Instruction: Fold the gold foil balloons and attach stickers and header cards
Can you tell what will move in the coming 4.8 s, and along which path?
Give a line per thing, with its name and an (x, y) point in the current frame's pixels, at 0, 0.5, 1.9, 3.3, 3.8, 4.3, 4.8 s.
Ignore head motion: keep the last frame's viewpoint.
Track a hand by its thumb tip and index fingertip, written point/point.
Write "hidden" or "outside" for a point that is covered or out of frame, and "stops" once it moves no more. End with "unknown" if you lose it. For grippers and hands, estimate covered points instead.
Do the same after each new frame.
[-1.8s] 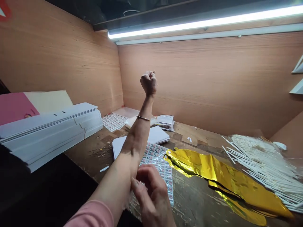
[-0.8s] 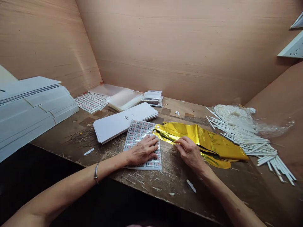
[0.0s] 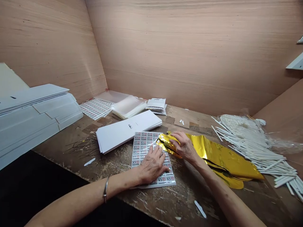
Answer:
sheet of CE warning stickers: (151, 158) (153, 161) (166, 176) stops
left hand: (170, 169)/(166, 156) (173, 175)/(168, 159) (156, 156)/(156, 159) (146, 139)/(146, 145) (147, 140)/(146, 146) (147, 140)/(145, 145) (148, 143)/(146, 146)
right hand: (172, 139)/(169, 136) (176, 152)/(172, 150) (161, 147)/(158, 148) (160, 151)/(158, 152) (160, 151)/(158, 152) (160, 151)/(158, 152) (160, 152)/(154, 148)

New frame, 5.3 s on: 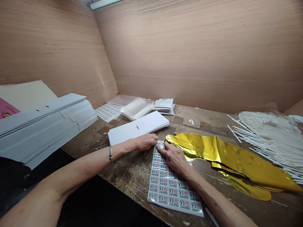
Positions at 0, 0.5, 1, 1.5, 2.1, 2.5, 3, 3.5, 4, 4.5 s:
left hand: (155, 144)/(153, 148) (155, 144)/(154, 148) (155, 139)/(154, 142) (168, 141)/(167, 144) (175, 147)/(174, 149) (176, 148)/(176, 150) (168, 140)/(171, 142) (168, 143)/(173, 143) (172, 148)/(177, 147) (168, 140)/(172, 141)
right hand: (165, 154)/(158, 150) (164, 153)/(159, 150) (163, 153)/(159, 151) (178, 131)/(177, 138) (176, 140)/(173, 143) (177, 140)/(175, 145) (179, 137)/(181, 139) (177, 138)/(179, 141) (179, 138)/(179, 138) (173, 147)/(176, 144)

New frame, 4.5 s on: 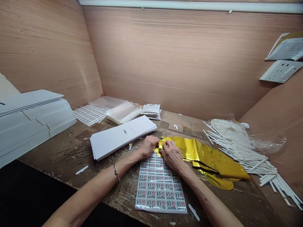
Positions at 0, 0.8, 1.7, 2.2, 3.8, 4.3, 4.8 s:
sheet of CE warning stickers: (160, 179) (160, 179) (160, 179) (160, 179) (161, 178) (184, 210) (181, 206)
gold foil balloon: (204, 154) (204, 154) (205, 154) (205, 155) (247, 169) (251, 171) (251, 171)
left hand: (156, 144)/(160, 145) (157, 146)/(161, 146) (159, 145)/(160, 146) (160, 142)/(161, 143) (165, 183)/(167, 172) outside/(199, 221) (175, 189)/(175, 185)
right hand: (161, 151)/(163, 147) (160, 151)/(161, 149) (161, 151)/(162, 149) (166, 145)/(164, 148) (281, 168)/(268, 163) (175, 162)/(173, 165) (177, 165)/(177, 169)

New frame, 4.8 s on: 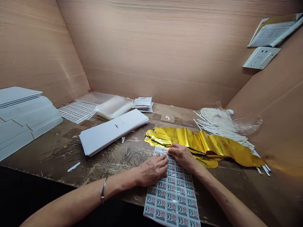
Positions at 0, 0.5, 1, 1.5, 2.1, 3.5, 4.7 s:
sheet of CE warning stickers: (172, 186) (172, 185) (172, 185) (170, 184) (167, 181) stops
gold foil balloon: (176, 137) (176, 137) (176, 137) (176, 137) (180, 136) stops
left hand: (167, 173)/(166, 170) (167, 173)/(168, 169) (168, 173)/(168, 170) (167, 171)/(168, 169) (163, 144)/(166, 142) (157, 141)/(156, 145) (150, 134)/(153, 137)
right hand: (169, 152)/(169, 156) (169, 149)/(169, 153) (168, 156)/(169, 158) (175, 142)/(174, 146) (167, 141)/(168, 143) (157, 140)/(159, 142) (155, 134)/(156, 134)

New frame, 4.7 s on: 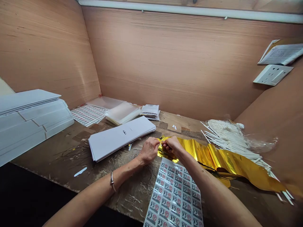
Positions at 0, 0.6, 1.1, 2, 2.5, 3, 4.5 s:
gold foil balloon: (192, 150) (192, 151) (193, 150) (193, 150) (193, 143) (249, 170) (253, 174)
left hand: (158, 144)/(161, 147) (161, 155)/(162, 154) (156, 145)/(160, 146) (156, 142)/(161, 141) (155, 143)/(160, 145) (156, 141)/(159, 142) (175, 178)/(177, 179)
right hand: (163, 143)/(164, 144) (168, 141)/(166, 141) (162, 149)/(163, 149) (164, 143)/(169, 148) (196, 133)/(194, 137) (278, 169)/(275, 171) (183, 172)/(182, 174)

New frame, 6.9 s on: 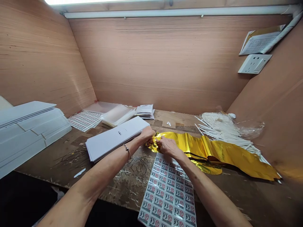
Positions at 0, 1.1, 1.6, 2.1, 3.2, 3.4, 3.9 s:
gold foil balloon: (185, 144) (184, 143) (185, 143) hidden (243, 161) stops
left hand: (155, 134)/(155, 137) (152, 141)/(157, 141) (151, 141)/(157, 132) (153, 141)/(157, 142) (178, 162)/(174, 165) stops
right hand: (161, 145)/(158, 145) (156, 142)/(156, 144) (160, 136)/(163, 141) unknown

